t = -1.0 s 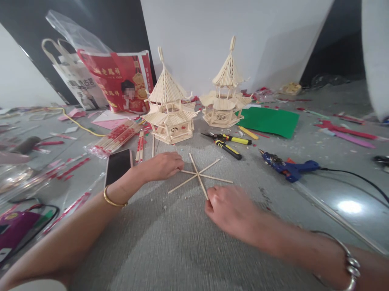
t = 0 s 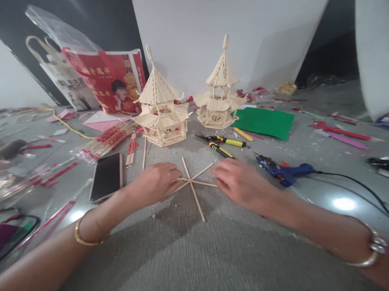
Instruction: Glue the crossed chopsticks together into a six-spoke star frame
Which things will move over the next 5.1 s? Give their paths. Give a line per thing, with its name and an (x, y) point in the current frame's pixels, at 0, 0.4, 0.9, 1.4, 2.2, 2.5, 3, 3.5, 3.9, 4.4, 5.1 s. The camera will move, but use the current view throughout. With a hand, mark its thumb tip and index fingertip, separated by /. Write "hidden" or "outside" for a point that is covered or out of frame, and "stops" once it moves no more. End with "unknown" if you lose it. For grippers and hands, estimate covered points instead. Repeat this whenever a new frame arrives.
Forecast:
six-spoke chopstick star frame: (190, 180) (191, 180) (191, 180) (191, 181) (191, 182) (190, 181) (191, 181) (201, 156) (166, 146) (180, 184) (193, 191)
left hand: (183, 180)/(179, 181) (179, 176)/(179, 178) (183, 184)/(178, 186) (181, 186)/(175, 188) (196, 204)/(194, 205) (204, 221)/(197, 219) (208, 217)/(200, 217) (186, 179)/(194, 178) (143, 163)/(141, 163) (166, 213)/(169, 215) (166, 202)/(169, 203)
right hand: (216, 178)/(215, 181) (211, 185)/(207, 184) (199, 187)/(194, 185) (207, 182)/(207, 185) (220, 183)/(222, 186) (242, 224)/(243, 235) unknown

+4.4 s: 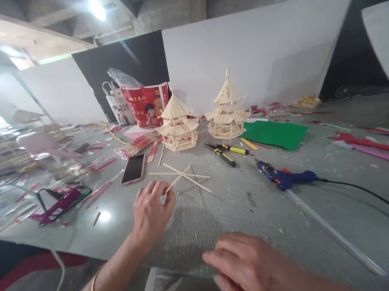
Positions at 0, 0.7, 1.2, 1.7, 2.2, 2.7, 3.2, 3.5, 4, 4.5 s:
six-spoke chopstick star frame: (182, 174) (194, 185) stops
left hand: (168, 188)/(170, 191) (171, 187)/(174, 189) (173, 191)/(177, 190) (175, 192)/(179, 188) (194, 168)/(194, 169) (213, 174)/(210, 175) (213, 175)/(210, 176) (201, 161)/(200, 161) (172, 186)/(169, 191) (174, 188)/(170, 194)
right hand: (224, 270)/(211, 273) (235, 200)/(230, 199) (230, 201)/(226, 202) (228, 203)/(225, 203) (228, 199)/(226, 195) (227, 201)/(227, 200) (227, 201)/(226, 202) (229, 201)/(226, 196) (226, 208)/(222, 209) (210, 184)/(210, 189)

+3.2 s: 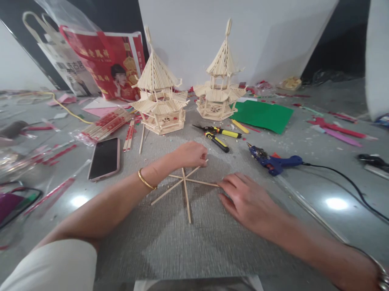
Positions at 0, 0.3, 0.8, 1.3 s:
left hand: (204, 163)/(201, 164) (192, 149)/(191, 148) (159, 182)/(155, 187) (161, 185)/(156, 191)
right hand: (222, 193)/(220, 192) (224, 192)/(220, 187) (225, 205)/(220, 204) (207, 178)/(205, 183)

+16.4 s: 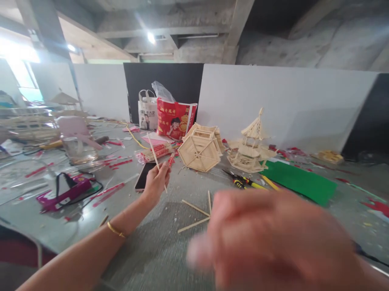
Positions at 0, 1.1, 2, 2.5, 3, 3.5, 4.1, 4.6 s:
single wooden chopstick: (157, 162) (164, 165) (173, 155) (178, 164) (179, 162) (183, 162) (185, 162) (191, 186)
left hand: (171, 161)/(167, 172) (176, 164)/(174, 173) (173, 162)/(176, 171) (178, 171)/(178, 174) (177, 169)/(178, 173) (183, 170)/(183, 171) (183, 170)/(184, 171) (191, 189)/(188, 194)

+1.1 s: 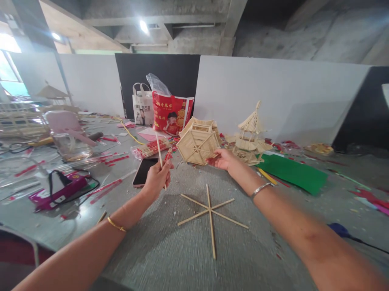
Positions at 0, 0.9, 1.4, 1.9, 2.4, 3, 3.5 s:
single wooden chopstick: (161, 160) (171, 150) (176, 159) (177, 157) (181, 157) (183, 157) (190, 180)
left hand: (174, 159)/(172, 168) (171, 157)/(174, 166) (176, 166)/(176, 169) (175, 164)/(176, 168) (181, 165)/(180, 166) (181, 165)/(182, 166) (189, 183)/(186, 189)
right hand: (211, 148)/(208, 152) (224, 154)/(224, 152) unknown

